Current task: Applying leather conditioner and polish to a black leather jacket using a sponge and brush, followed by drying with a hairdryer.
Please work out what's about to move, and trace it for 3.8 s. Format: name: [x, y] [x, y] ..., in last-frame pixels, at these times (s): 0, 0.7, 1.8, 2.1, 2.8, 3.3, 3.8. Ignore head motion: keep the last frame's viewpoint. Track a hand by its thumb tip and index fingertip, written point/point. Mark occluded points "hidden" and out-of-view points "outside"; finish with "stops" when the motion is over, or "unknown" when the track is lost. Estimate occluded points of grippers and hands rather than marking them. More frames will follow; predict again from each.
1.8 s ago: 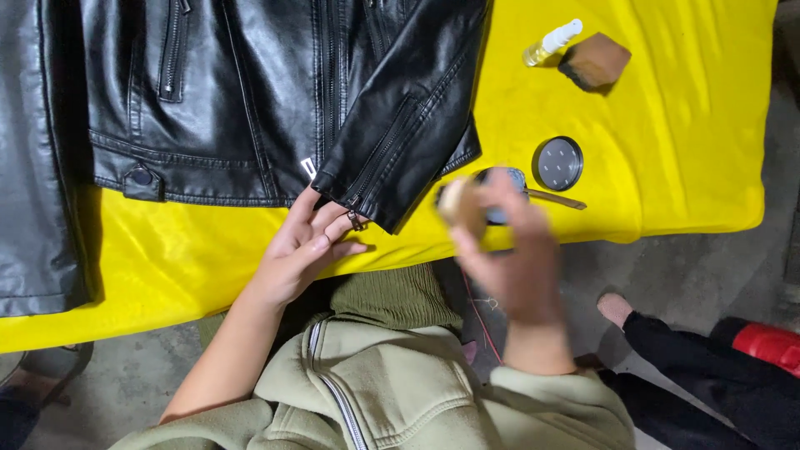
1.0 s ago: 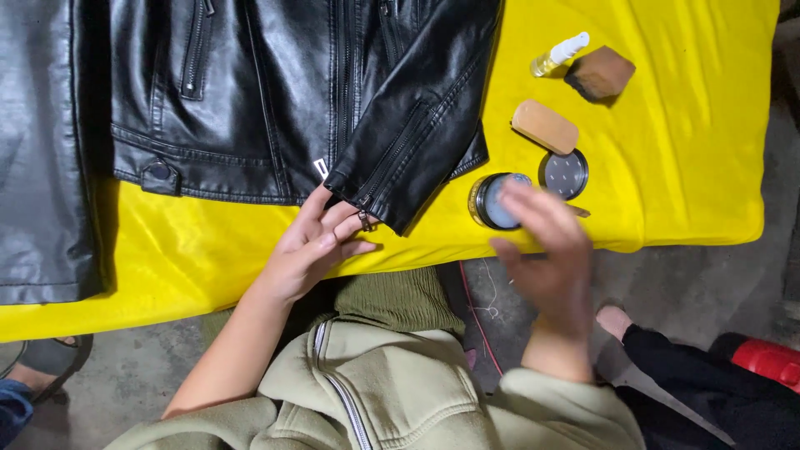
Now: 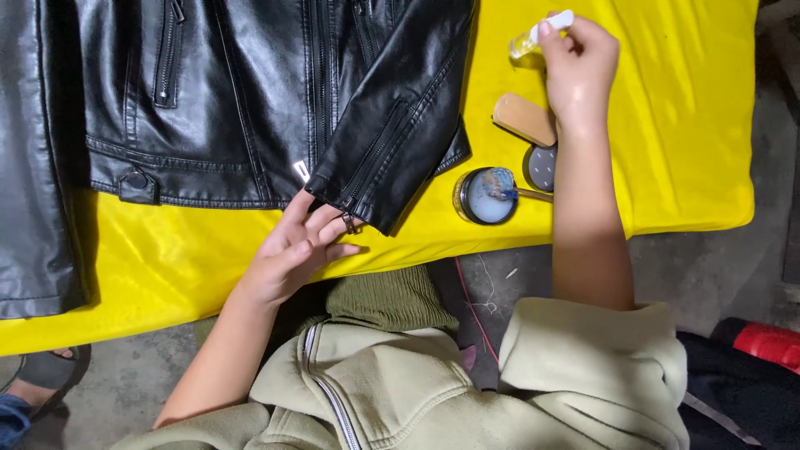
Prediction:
small spray bottle with white top: [538, 36] [382, 144] [378, 161] [422, 123] [421, 171] [456, 140] [540, 50]
right hand: [544, 26]/[547, 41] [358, 156]/[349, 103] [345, 165]/[358, 78] [392, 116]/[413, 32] [405, 169]/[394, 97] [416, 152]/[427, 92] [542, 15]/[538, 31]

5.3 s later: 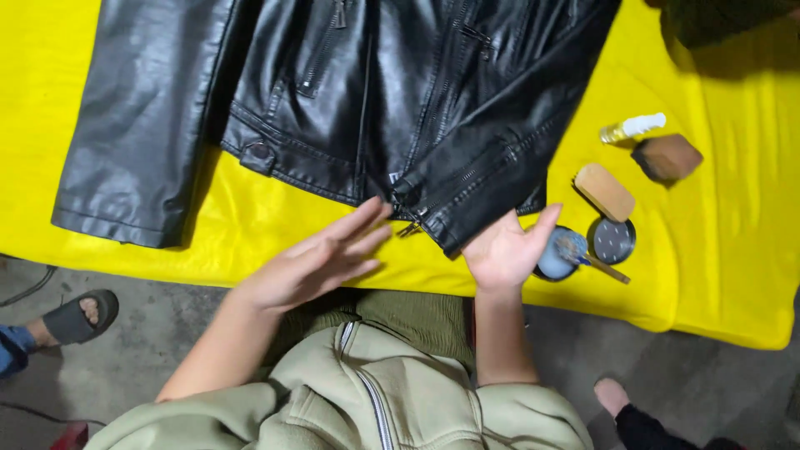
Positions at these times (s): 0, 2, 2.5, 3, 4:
black leather jacket: [381, 106] [397, 116] [402, 115] [405, 102] [410, 112]
black and gold hairdryer: hidden [254, 181] [237, 173] [218, 127] [237, 138]
left hand: [328, 241]/[374, 201] [266, 255]/[267, 229] [245, 240]/[245, 211] [231, 206]/[211, 167] [230, 202]/[208, 162]
right hand: [562, 210]/[503, 162] [538, 199]/[494, 164] [536, 203]/[498, 167] stops

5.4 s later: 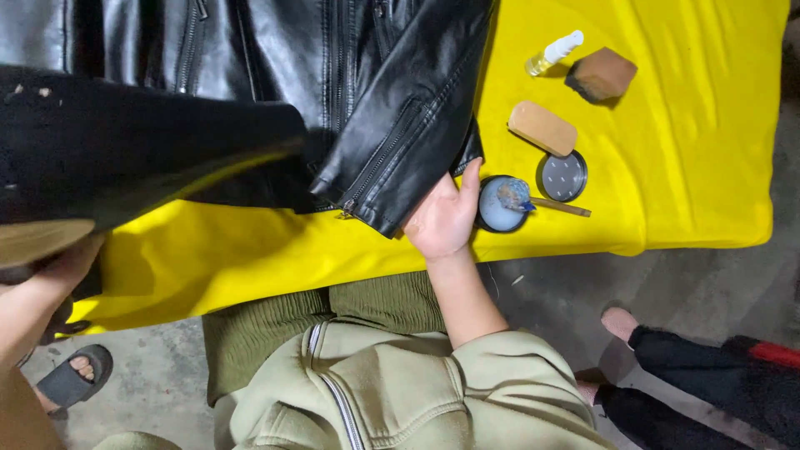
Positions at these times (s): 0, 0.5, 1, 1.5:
black leather jacket: [285, 90] [296, 59] [290, 75] [294, 97]
black and gold hairdryer: [94, 156] [117, 141] [125, 171] [142, 204]
left hand: [96, 226]/[61, 173] [118, 242]/[96, 233] [152, 246]/[103, 198] [189, 286]/[171, 253]

